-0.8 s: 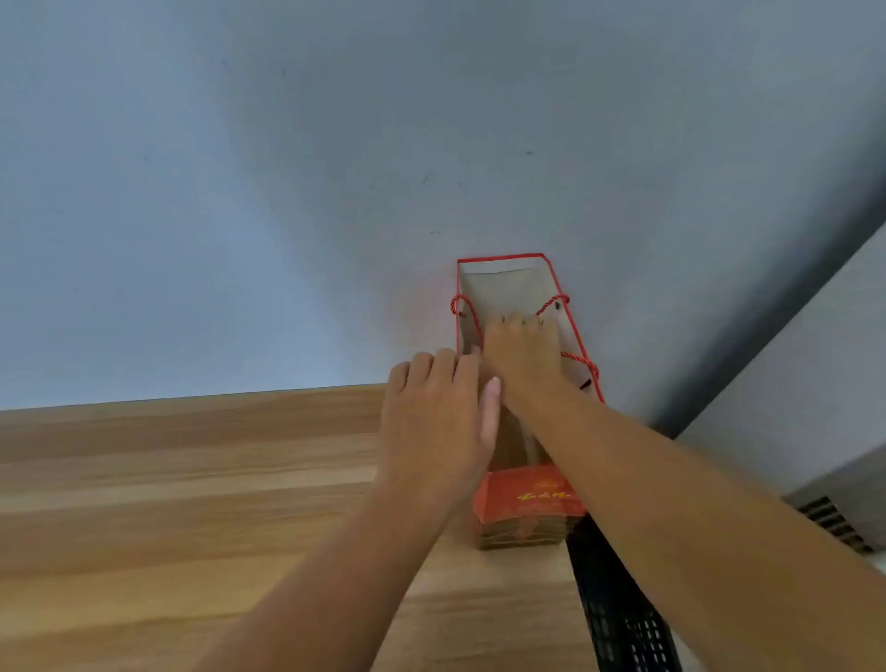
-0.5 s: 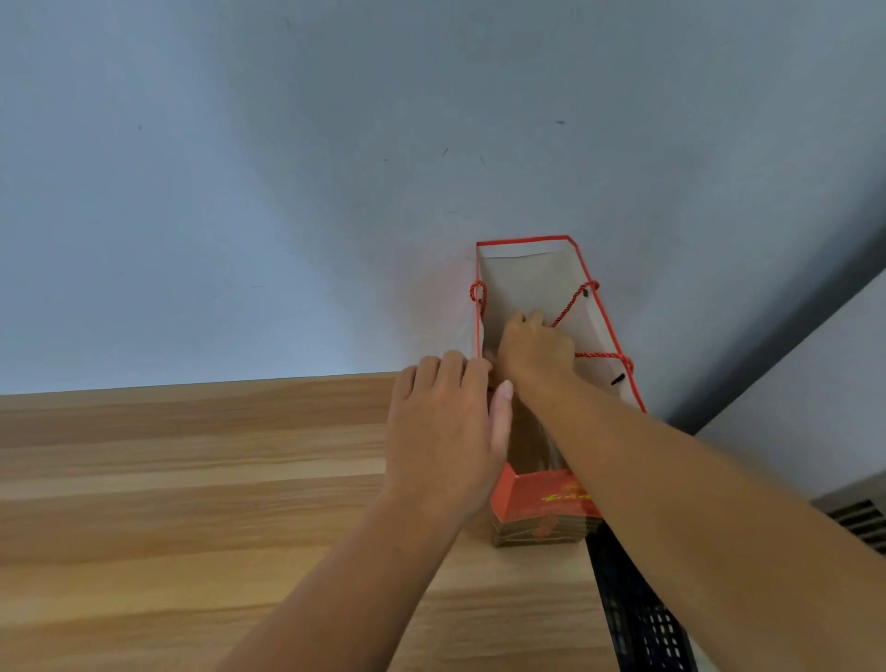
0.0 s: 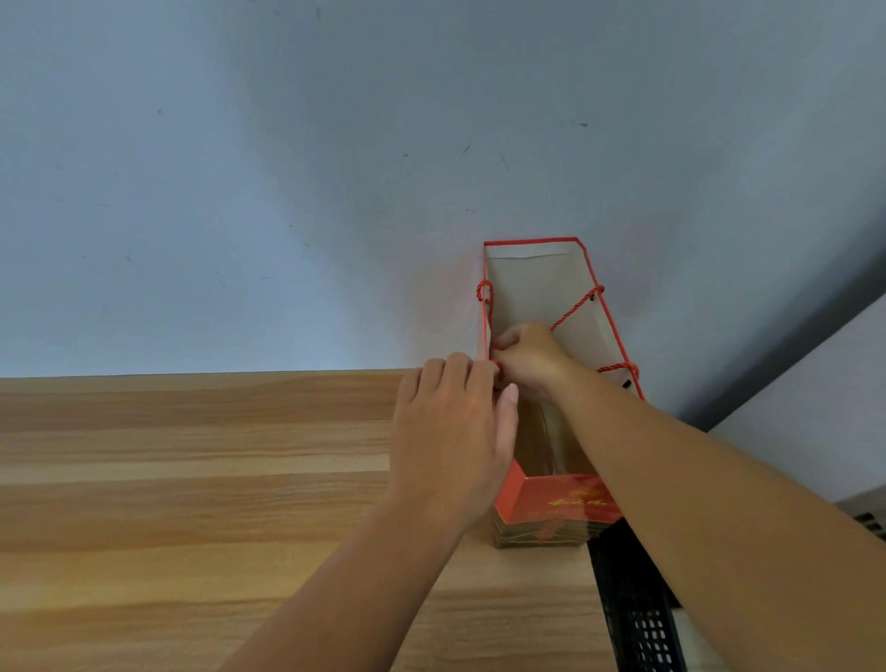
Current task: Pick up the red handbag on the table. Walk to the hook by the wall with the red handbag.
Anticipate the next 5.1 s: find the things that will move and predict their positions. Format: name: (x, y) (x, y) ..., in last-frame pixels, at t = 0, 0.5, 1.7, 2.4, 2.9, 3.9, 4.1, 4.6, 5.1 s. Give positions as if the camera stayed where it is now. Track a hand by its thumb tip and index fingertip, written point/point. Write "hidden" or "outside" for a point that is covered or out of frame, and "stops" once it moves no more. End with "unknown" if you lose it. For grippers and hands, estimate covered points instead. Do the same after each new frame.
red paper gift bag: (554, 423) (543, 430) hidden hidden hidden hidden outside outside outside
left hand: (508, 386)/(489, 381) (517, 342)/(473, 310) unknown
right hand: (485, 351)/(482, 363) (499, 232)/(487, 231) unknown

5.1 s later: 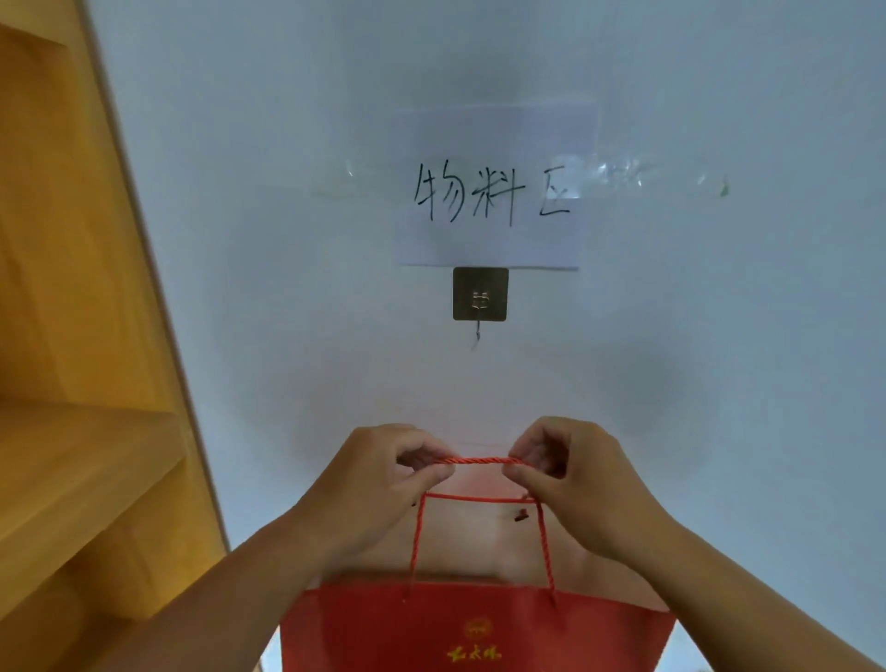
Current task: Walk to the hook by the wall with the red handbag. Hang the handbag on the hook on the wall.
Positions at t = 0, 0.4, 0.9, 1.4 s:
red paper gift bag: (478, 610) (460, 489) (478, 486) (485, 504)
left hand: (449, 467)/(458, 459) (438, 361)/(446, 351) (453, 341)/(452, 332) (471, 369)/(463, 358)
right hand: (507, 467)/(516, 466) (488, 359)/(497, 350) (505, 337)/(505, 338) (489, 368)/(498, 372)

